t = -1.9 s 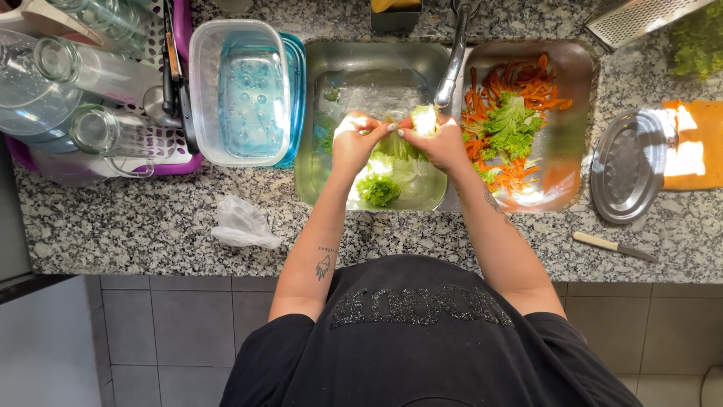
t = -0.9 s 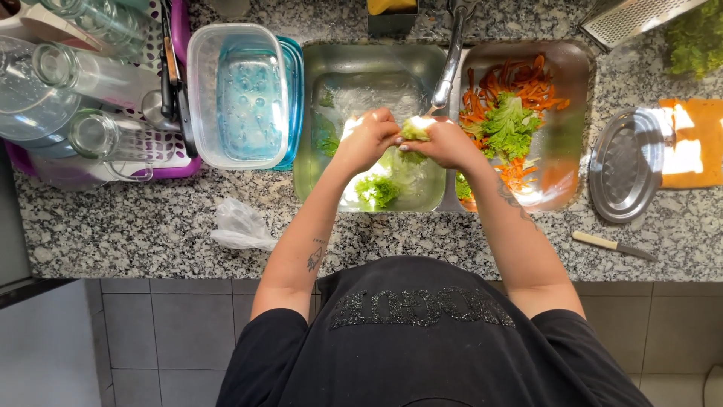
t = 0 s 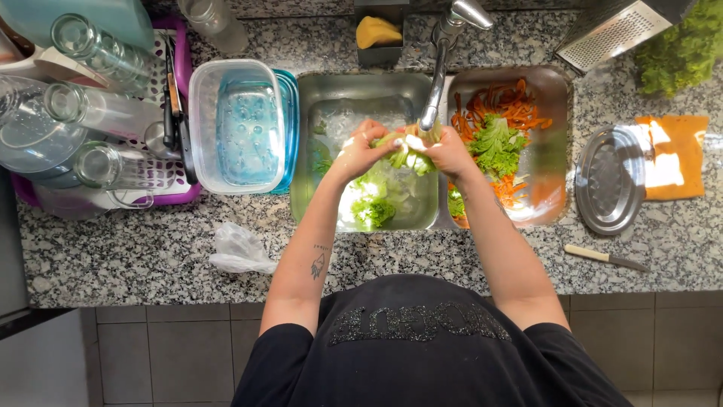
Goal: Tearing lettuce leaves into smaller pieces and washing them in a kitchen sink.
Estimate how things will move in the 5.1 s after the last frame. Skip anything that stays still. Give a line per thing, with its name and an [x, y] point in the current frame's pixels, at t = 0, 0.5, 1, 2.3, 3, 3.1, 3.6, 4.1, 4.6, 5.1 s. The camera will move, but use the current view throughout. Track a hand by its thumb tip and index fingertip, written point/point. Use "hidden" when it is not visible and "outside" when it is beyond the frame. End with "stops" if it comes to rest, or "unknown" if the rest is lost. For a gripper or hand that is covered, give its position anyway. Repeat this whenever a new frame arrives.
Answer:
bunch of lettuce leaves: [410, 149] [412, 140] [421, 139] [430, 131] [416, 132] [409, 135] [408, 130] [423, 145] [438, 147] [417, 146]
curly green lettuce leaf: [373, 210] [373, 210] [373, 210] [373, 210] [373, 210] [373, 210] [377, 216] [401, 145] [384, 123] hidden
left hand: [400, 144]/[393, 142] [399, 168]/[401, 148] [363, 144]/[368, 125] [377, 179]/[374, 172] [409, 151]/[413, 139] [373, 143]/[381, 138] [375, 222]/[369, 211] [385, 142]/[389, 138] [380, 129]/[367, 116] [405, 147]/[406, 130]
right hand: [406, 143]/[409, 141] [425, 139]/[417, 134] [438, 121]/[415, 113] [419, 143]/[423, 128] [417, 136]/[420, 133] [412, 132]/[419, 122] [393, 135]/[404, 133] [400, 158]/[412, 139] [425, 143]/[438, 135] [422, 125]/[434, 139]

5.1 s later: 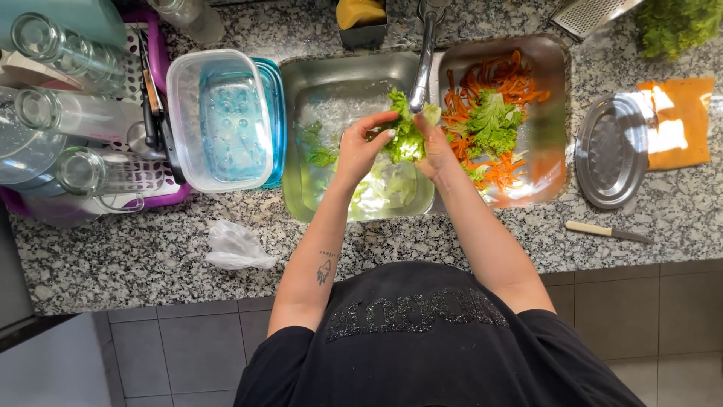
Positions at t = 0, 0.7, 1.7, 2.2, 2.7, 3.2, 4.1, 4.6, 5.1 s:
bunch of lettuce leaves: [409, 129] [410, 131] [408, 131] [413, 127] [413, 134] [421, 131] [405, 119] [397, 117] [395, 121]
left hand: [396, 131]/[396, 112] [374, 119]/[362, 103] [387, 119]/[387, 110] [403, 141]/[399, 131] [401, 131]/[405, 131] [403, 135]/[397, 134] [338, 181]/[350, 165] [379, 210]/[381, 206] [366, 106]/[395, 104]
right hand: [413, 106]/[427, 120] [415, 124]/[424, 121] [418, 122]/[414, 119] [416, 115]/[415, 120] [414, 116]/[406, 117] [411, 121]/[423, 117] [408, 103]/[412, 98] [377, 141]/[386, 120] [369, 134]/[385, 108]

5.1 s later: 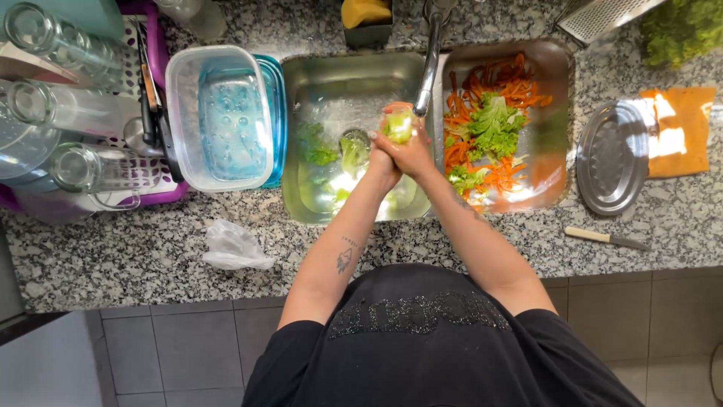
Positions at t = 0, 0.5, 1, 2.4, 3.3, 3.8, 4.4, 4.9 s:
bunch of lettuce leaves: [398, 125] [408, 114] [399, 125] [389, 129] [397, 137] [403, 131] [390, 136] [388, 139]
left hand: [369, 110]/[397, 108] [383, 118]/[402, 120] [381, 104]/[397, 101] [375, 119]/[374, 111] [386, 95]/[393, 95] [387, 161]/[383, 152] [381, 143]/[394, 128] [385, 136]/[375, 110]
right hand: [371, 139]/[387, 112] [397, 96]/[402, 118] [393, 101]/[388, 108] [409, 128]/[415, 121] [412, 126]/[414, 112] [409, 121]/[409, 120] [402, 118]/[400, 128] [397, 122]/[396, 124]

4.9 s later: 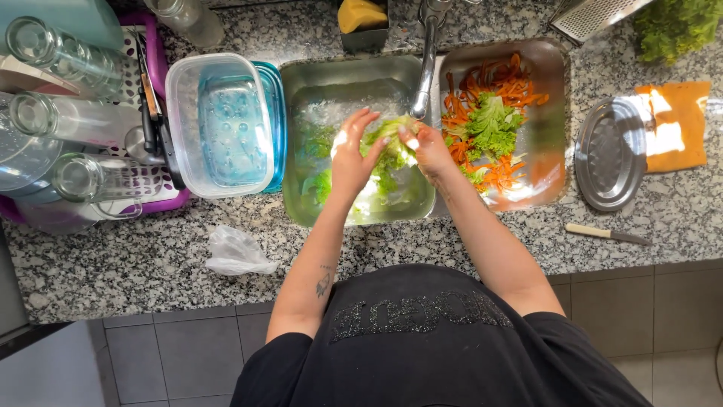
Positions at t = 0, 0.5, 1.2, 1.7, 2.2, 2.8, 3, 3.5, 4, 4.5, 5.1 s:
bunch of lettuce leaves: [391, 144] [394, 120] [420, 130] [401, 138] [408, 136] [397, 130] [398, 123] [410, 147] [421, 136] [420, 133] [404, 131]
left hand: [387, 141]/[377, 116] [370, 156]/[372, 146] [384, 139]/[372, 128] [391, 127]/[382, 117] [388, 110]/[382, 107] [385, 142]/[379, 123] [384, 119]/[380, 113] [378, 120]/[371, 100] [385, 118]/[383, 109] [408, 125]/[397, 117] [373, 169]/[377, 165]
right hand: [399, 127]/[398, 129] [404, 121]/[411, 116] [420, 126]/[427, 115] [409, 128]/[419, 120] [420, 120]/[418, 120] [416, 119]/[416, 126] [402, 119]/[406, 108] [412, 160]/[414, 143] [425, 130]/[436, 115] [420, 129]/[429, 120] [414, 125]/[418, 116]

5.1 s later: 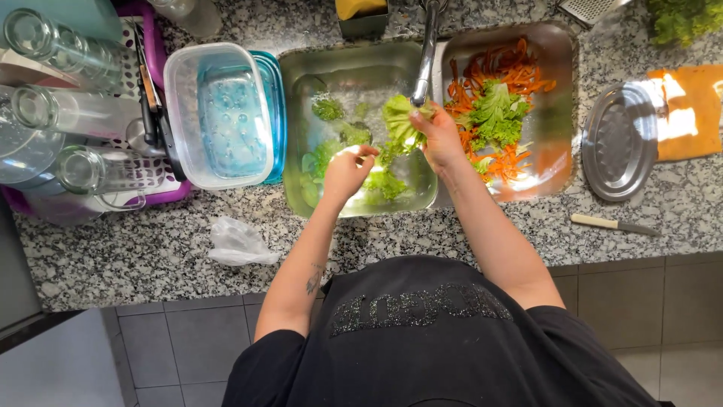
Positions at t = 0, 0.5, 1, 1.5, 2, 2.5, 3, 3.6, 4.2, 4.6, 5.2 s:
bunch of lettuce leaves: [403, 122] [439, 114] [415, 115] [412, 123] [411, 124] [416, 122] [420, 122] [420, 121] [414, 122] [412, 123] [401, 114]
left hand: [373, 162]/[377, 157] [374, 160]/[369, 154] [396, 108]/[395, 99] [406, 127]/[395, 109] [403, 125]/[394, 111] [399, 135]/[394, 109] [404, 140]/[393, 106] [402, 128]/[392, 108] [402, 127]/[384, 118] [400, 114]/[384, 110] [422, 177]/[426, 156]
right hand: [413, 116]/[418, 107] [440, 103]/[448, 95] [415, 114]/[431, 93] [410, 123]/[421, 109] [405, 130]/[420, 110] [412, 126]/[424, 111] [419, 125]/[428, 109] [419, 120]/[434, 107] [418, 118]/[433, 107] [418, 118]/[433, 109] [421, 112]/[424, 102]

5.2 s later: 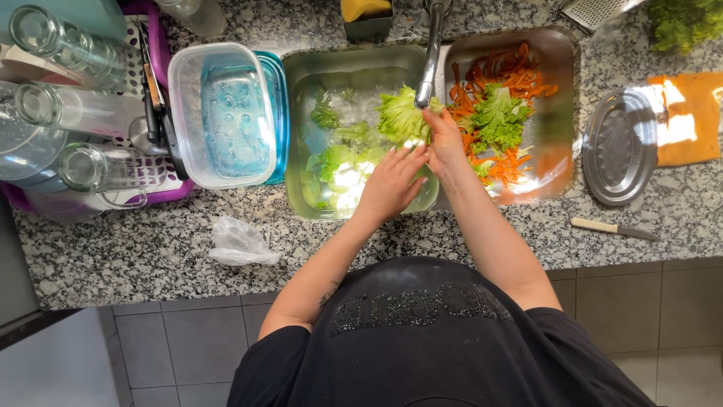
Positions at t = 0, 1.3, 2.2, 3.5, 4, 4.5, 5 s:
bunch of lettuce leaves: [403, 115] [407, 130] [391, 141] [397, 99] [428, 117] [681, 116] [625, 135]
left hand: [425, 179]/[429, 158] [386, 124]/[391, 99] [420, 163]/[414, 149] [386, 129]/[380, 142] [413, 140]/[401, 145] [387, 179]/[376, 168] [386, 161]/[374, 164]
right hand: [424, 113]/[427, 104] [412, 114]/[415, 104] [372, 143]/[376, 126] [373, 70]/[380, 117] [411, 93]/[418, 131] [654, 127]/[688, 110] [512, 116]/[512, 94]

